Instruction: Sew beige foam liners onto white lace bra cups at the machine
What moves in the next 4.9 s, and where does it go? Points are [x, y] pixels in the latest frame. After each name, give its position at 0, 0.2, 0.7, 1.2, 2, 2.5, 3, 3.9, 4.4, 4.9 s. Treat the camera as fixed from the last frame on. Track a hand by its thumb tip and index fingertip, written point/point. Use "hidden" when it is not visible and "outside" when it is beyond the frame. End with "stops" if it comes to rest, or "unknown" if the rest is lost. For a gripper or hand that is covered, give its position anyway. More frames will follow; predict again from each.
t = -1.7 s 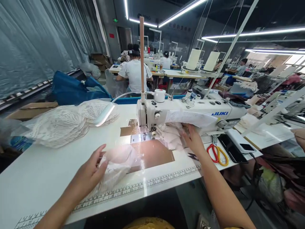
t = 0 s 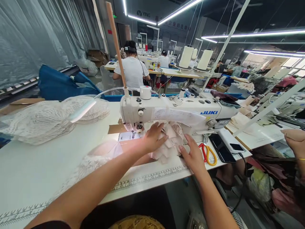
dark metal thread snips: [184, 158] [184, 158] [157, 175] [145, 161] [148, 165] [150, 168] stops
bunch of beige foam liners with mesh: [169, 143] [162, 140] stops
white lace bra cup with beige liner: [98, 160] [98, 160] [94, 165] [91, 160] [34, 166] stops
white lace bra cup with beige liner: hidden hidden hidden [83, 184] [75, 181] [76, 198] outside outside [114, 228] outside
left hand: [167, 137]/[164, 125] [140, 172]/[146, 154] [84, 177]/[84, 174] [81, 162]/[79, 162] [57, 172]/[63, 154] [72, 170]/[80, 182] [86, 198]/[100, 188] [84, 191]/[91, 174] outside outside/[106, 221]
right hand: [181, 147]/[183, 135] [183, 162]/[182, 154] [161, 186]/[154, 182] [141, 170]/[140, 165] [99, 156]/[103, 159] [71, 202]/[81, 186] [81, 207]/[80, 207] unknown

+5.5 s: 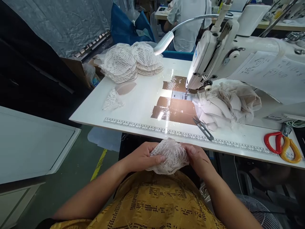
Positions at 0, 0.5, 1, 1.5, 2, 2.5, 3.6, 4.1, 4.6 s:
white lace bra cup with beige liner: [168, 156] [168, 139] [170, 131] [170, 121] [170, 119] [169, 111] [174, 102] [174, 96] [174, 92]
left hand: [167, 159]/[170, 159] [168, 146]/[175, 137] [154, 140]/[160, 121] [168, 123]/[170, 121] [173, 111]/[174, 118] [176, 105]/[170, 113] [183, 99]/[184, 101] [183, 98]/[185, 99] [182, 95]/[186, 95]
right hand: [183, 148]/[178, 159] [173, 141]/[177, 151] [175, 133]/[176, 133] [171, 118]/[175, 124] [175, 113]/[176, 119] [175, 107]/[177, 112] [191, 107]/[184, 109] [192, 105]/[184, 102] [191, 106]/[183, 102]

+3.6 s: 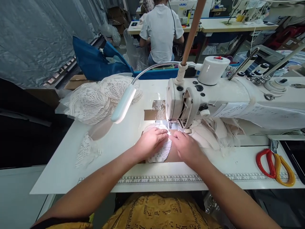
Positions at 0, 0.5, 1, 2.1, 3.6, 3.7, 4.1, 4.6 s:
white lace bra cup with beige liner: [159, 144] [158, 134] [158, 129] [156, 133] [101, 153] [96, 152] stops
white lace bra cup with beige liner: hidden hidden hidden hidden [291, 208] [250, 206] [155, 202] outside
left hand: [168, 139]/[170, 138] [168, 133]/[171, 131] [166, 129]/[171, 125] [162, 139]/[157, 127] [110, 167]/[107, 153] [115, 182]/[111, 158] [129, 192]/[134, 187] outside/[141, 185]
right hand: [178, 141]/[172, 142] [180, 137]/[171, 133] [178, 138]/[170, 133] [172, 141]/[169, 135] [281, 213]/[255, 170] unknown

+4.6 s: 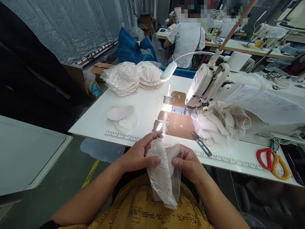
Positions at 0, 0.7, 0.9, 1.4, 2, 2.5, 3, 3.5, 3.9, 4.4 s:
white lace bra cup with beige liner: [164, 169] [166, 151] [162, 152] [165, 152] [171, 138] [164, 149] [167, 142] [170, 137] [166, 100] [172, 113]
left hand: [160, 159]/[162, 135] [156, 141]/[162, 141] [160, 145]/[163, 144] [148, 133]/[156, 136] [152, 158]/[150, 163] [167, 150]/[162, 148] [170, 132]/[171, 135] [174, 122]/[171, 128] [168, 103]/[165, 109] [186, 119]/[182, 123]
right hand: [173, 160]/[170, 155] [175, 144]/[173, 148] [173, 145]/[171, 146] [180, 142]/[177, 149] [185, 135]/[183, 140] [168, 142]/[169, 147] [171, 132]/[173, 134] [177, 125]/[178, 127] [194, 120]/[188, 120] [188, 123]/[184, 125]

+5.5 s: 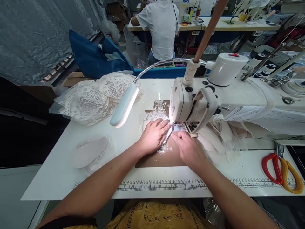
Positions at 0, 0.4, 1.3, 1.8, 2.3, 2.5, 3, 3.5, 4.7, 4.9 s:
white lace bra cup with beige liner: [158, 128] [154, 130] [163, 153] [160, 147] [158, 145] [158, 145] [156, 142] [155, 142] [156, 129] [156, 127]
left hand: [167, 133]/[171, 126] [159, 142]/[168, 139] [166, 143]/[172, 134] [163, 139]/[171, 136] [166, 145]/[164, 150] [165, 147]/[167, 148] [166, 151]/[174, 149] [168, 151]/[175, 149] [165, 137]/[173, 135] [164, 135]/[173, 134]
right hand: [184, 143]/[172, 135] [181, 143]/[172, 140] [180, 142]/[174, 141] [182, 142]/[174, 141] [185, 149]/[176, 148] [186, 155]/[176, 153] [188, 157]/[176, 154] [187, 154]/[176, 151] [183, 143]/[173, 139] [182, 142]/[173, 135]

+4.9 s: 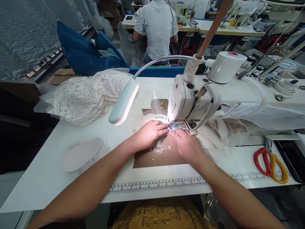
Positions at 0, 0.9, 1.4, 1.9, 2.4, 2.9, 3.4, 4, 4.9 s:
white lace bra cup with beige liner: [153, 127] [156, 139] [157, 141] [158, 139] [157, 134] [156, 129] [155, 127] stops
left hand: [162, 134]/[171, 133] [162, 136]/[163, 134] [165, 141]/[162, 140] [165, 137]/[170, 132] [165, 138]/[171, 133] [166, 135]/[170, 130] [165, 141]/[168, 135] [165, 142]/[169, 139] [162, 141]/[170, 139]

